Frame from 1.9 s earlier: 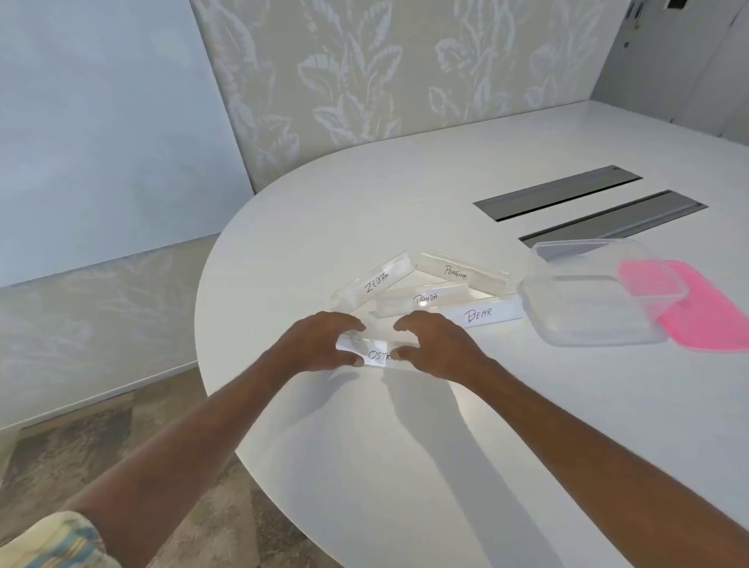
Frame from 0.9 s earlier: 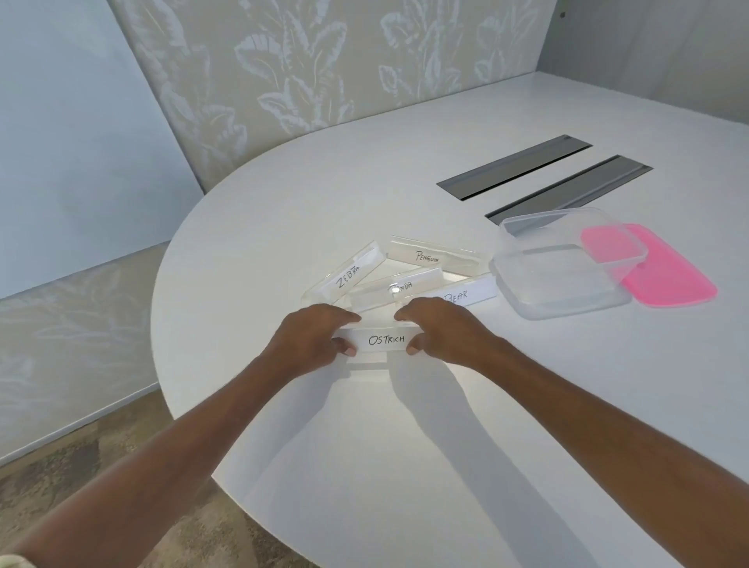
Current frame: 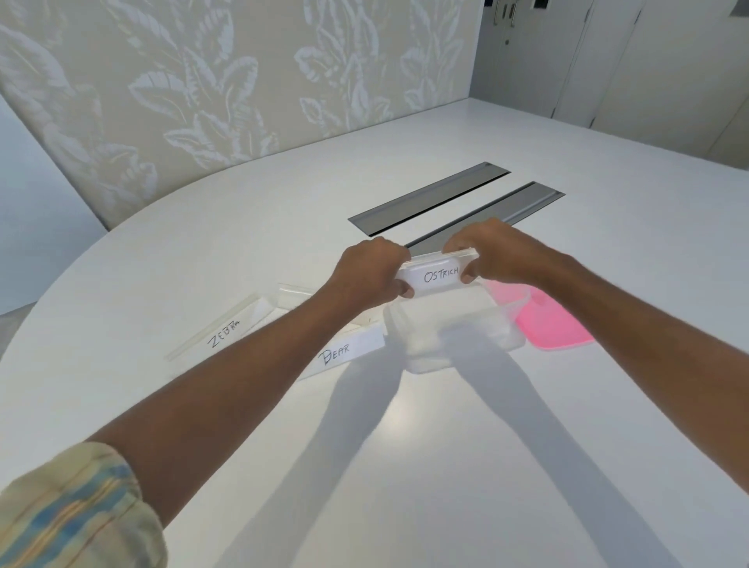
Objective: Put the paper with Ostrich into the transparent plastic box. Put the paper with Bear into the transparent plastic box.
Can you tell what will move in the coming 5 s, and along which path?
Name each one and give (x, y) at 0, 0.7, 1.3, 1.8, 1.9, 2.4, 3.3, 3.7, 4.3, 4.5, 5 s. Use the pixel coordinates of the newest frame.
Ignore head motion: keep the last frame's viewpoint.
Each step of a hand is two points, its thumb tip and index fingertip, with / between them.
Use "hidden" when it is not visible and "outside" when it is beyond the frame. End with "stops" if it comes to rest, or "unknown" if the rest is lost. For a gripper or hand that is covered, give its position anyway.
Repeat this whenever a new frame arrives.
Ostrich paper name card: (438, 274) (451, 290) stops
Bear paper name card: (336, 353) (336, 353) (336, 353) (336, 353) (336, 353) (336, 353) (331, 355) (332, 324) (401, 258) (426, 256) (458, 269)
left hand: (410, 288)/(401, 267) (423, 302)/(418, 279) (419, 304)/(416, 283) (410, 255)/(404, 245) (393, 255)/(388, 244) (315, 319)/(306, 301) (293, 365)/(301, 353) (289, 331)/(302, 321) (353, 259)/(368, 242) (380, 256)/(396, 241) (424, 273)/(428, 254)
right hand: (472, 284)/(451, 260) (482, 294)/(463, 282) (473, 299)/(458, 283) (450, 273)/(443, 255) (434, 270)/(428, 253) (354, 309)/(345, 289) (364, 350)/(352, 337) (369, 320)/(355, 309) (435, 261)/(420, 240) (466, 259)/(447, 242) (493, 273)/(482, 257)

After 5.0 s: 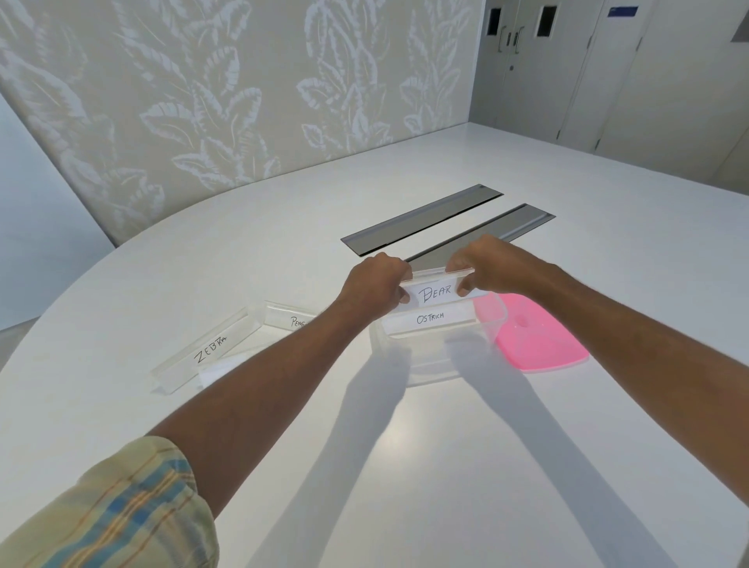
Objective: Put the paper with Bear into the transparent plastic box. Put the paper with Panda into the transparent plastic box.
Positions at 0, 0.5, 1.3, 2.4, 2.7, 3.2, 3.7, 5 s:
Bear paper name card: (433, 290) (432, 318) (436, 347) (436, 341) stops
Panda paper name card: (228, 369) (228, 369) (228, 369) (228, 369) (228, 369) (238, 361) (238, 360) (401, 282)
left hand: (400, 294)/(405, 276) (400, 298)/(415, 291) (407, 330)/(415, 323) (299, 304)/(298, 300) (229, 351)/(227, 333) (227, 373)/(233, 347) (216, 370)/(234, 350) (372, 287)/(380, 269)
right hand: (468, 295)/(457, 280) (467, 314)/(457, 303) (467, 324)/(456, 321) (390, 283)/(390, 284) (323, 304)/(323, 302) (290, 347)/(282, 330) (292, 350)/(283, 337) (446, 282)/(431, 267)

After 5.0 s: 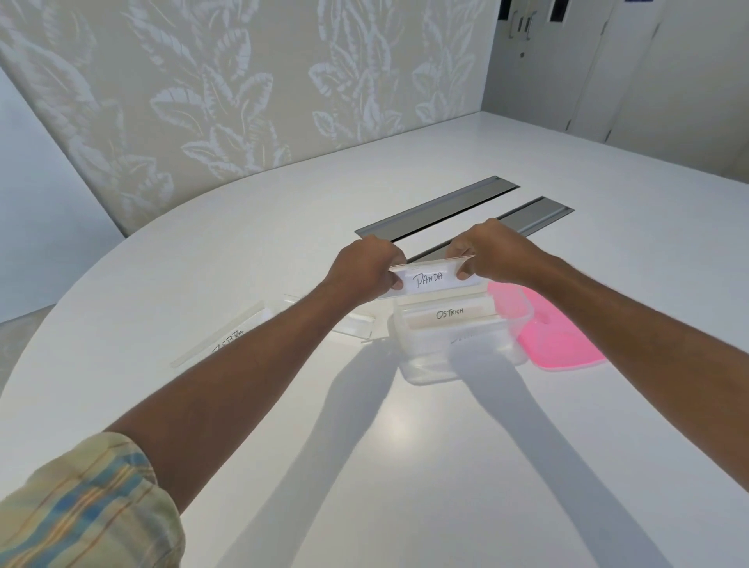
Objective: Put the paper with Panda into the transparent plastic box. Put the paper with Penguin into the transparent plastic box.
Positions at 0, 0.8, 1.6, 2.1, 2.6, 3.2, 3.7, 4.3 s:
Panda paper name card: (429, 278) (455, 295) (450, 310) stops
Penguin paper name card: (342, 322) (342, 322) (342, 322) (342, 322) (342, 322) (322, 317) (323, 316) (328, 283)
left hand: (396, 282)/(403, 263) (426, 299)/(428, 279) (424, 311)/(424, 293) (403, 264)/(403, 268) (306, 285)/(312, 275) (286, 308)/(300, 287) (289, 307)/(305, 295) (289, 277)/(304, 264)
right hand: (471, 278)/(456, 262) (490, 295)/(476, 281) (481, 302)/(466, 289) (450, 280)/(449, 277) (372, 277)/(372, 276) (344, 327)/(352, 314) (352, 323)/(352, 315) (356, 286)/(351, 267)

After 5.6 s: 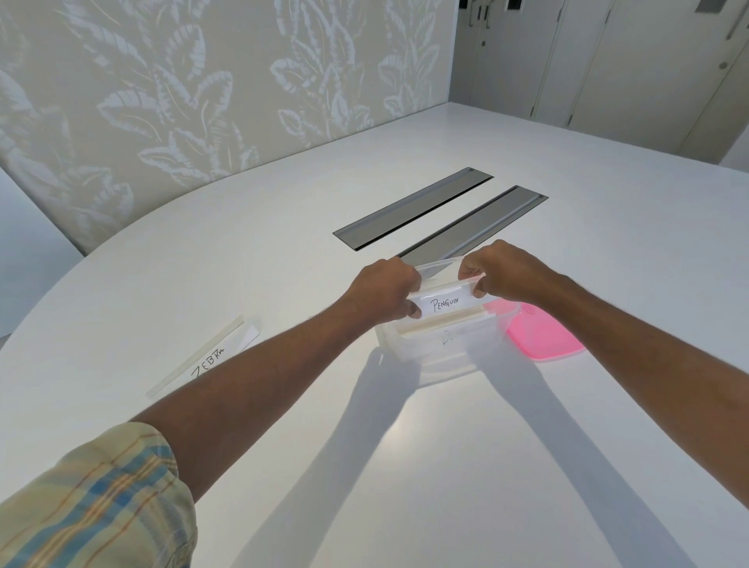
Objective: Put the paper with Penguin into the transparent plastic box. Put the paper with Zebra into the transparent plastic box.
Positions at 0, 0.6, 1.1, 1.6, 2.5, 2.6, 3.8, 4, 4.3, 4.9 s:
Penguin paper name card: (447, 301) (443, 329) stops
Zebra paper name card: (207, 361) (207, 361) (207, 361) (207, 361) (199, 364) (201, 364) (210, 369) (209, 369) (216, 366) (268, 324)
left hand: (416, 312)/(409, 287) (411, 336)/(409, 316) (417, 336)/(412, 319) (385, 292)/(383, 288) (186, 388)/(164, 359) (180, 391)/(156, 362) (172, 404)/(163, 385) (171, 404)/(164, 383) (174, 396)/(171, 361) (223, 351)/(222, 315)
right hand: (487, 297)/(470, 282) (480, 321)/(463, 307) (479, 322)/(462, 310) (432, 286)/(433, 286) (270, 332)/(270, 325) (259, 336)/(256, 321) (255, 360)/(233, 338) (255, 359)/(238, 341) (261, 357)/(247, 338) (314, 324)/(297, 299)

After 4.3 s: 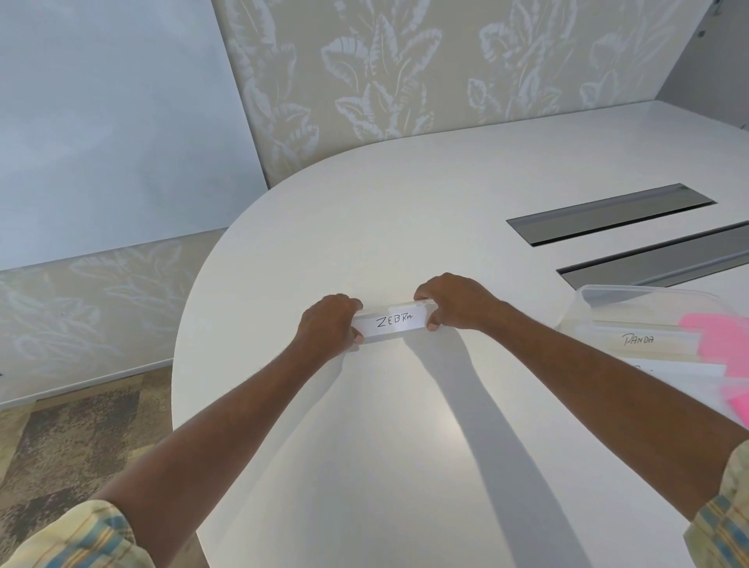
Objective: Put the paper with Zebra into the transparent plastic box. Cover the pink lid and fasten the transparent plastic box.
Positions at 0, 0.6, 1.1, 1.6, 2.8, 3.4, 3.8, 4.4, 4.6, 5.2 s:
Zebra paper name card: (392, 320) (465, 298) (589, 298) (667, 308) (638, 335) stops
pink plastic lid: (724, 357) (724, 357) (724, 357) (724, 357) (724, 357) (724, 357) (724, 357) (730, 375) (743, 365) outside
left hand: (355, 335)/(356, 302) (421, 311)/(425, 276) (543, 307)/(548, 277) (617, 317)/(614, 295) (597, 339)/(596, 309) outside outside outside outside outside
right hand: (437, 327)/(424, 303) (513, 314)/(499, 283) (651, 325)/(630, 289) (723, 336)/(704, 299) (684, 347)/(671, 323) outside outside outside outside outside

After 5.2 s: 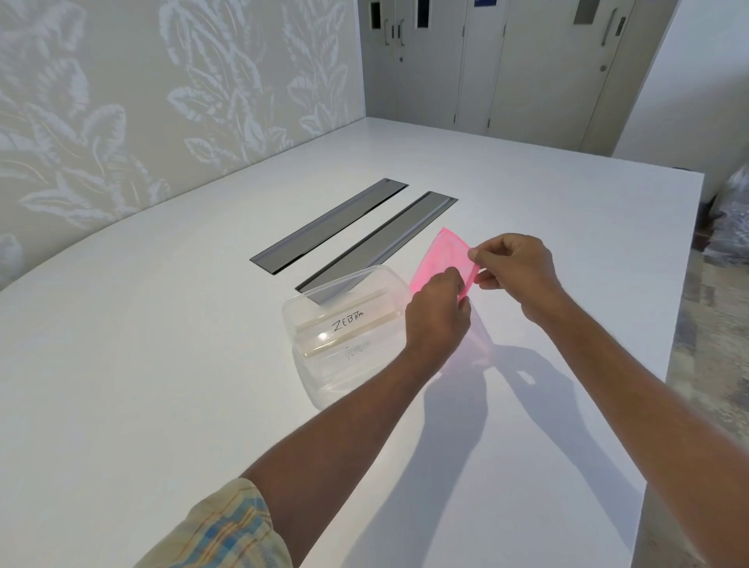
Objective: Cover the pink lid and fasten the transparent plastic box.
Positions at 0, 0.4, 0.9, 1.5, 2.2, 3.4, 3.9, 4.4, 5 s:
pink plastic lid: (444, 269) (435, 235) (389, 245) (352, 283) (354, 306) stops
left hand: (461, 296)/(454, 289) (425, 267)/(415, 265) (333, 248)/(322, 251) (281, 294)/(276, 307) (288, 321)/(284, 330) (304, 337)/(289, 321) (304, 337)/(296, 321) (298, 311)/(281, 301) (286, 285)/(286, 298)
right hand: (475, 255)/(479, 259) (451, 229)/(451, 229) (428, 227)/(437, 222) (400, 262)/(403, 258) (399, 286)/(403, 277) (415, 297)/(415, 286) (410, 293)/(413, 295) (408, 294)/(416, 299) (405, 288)/(413, 295)

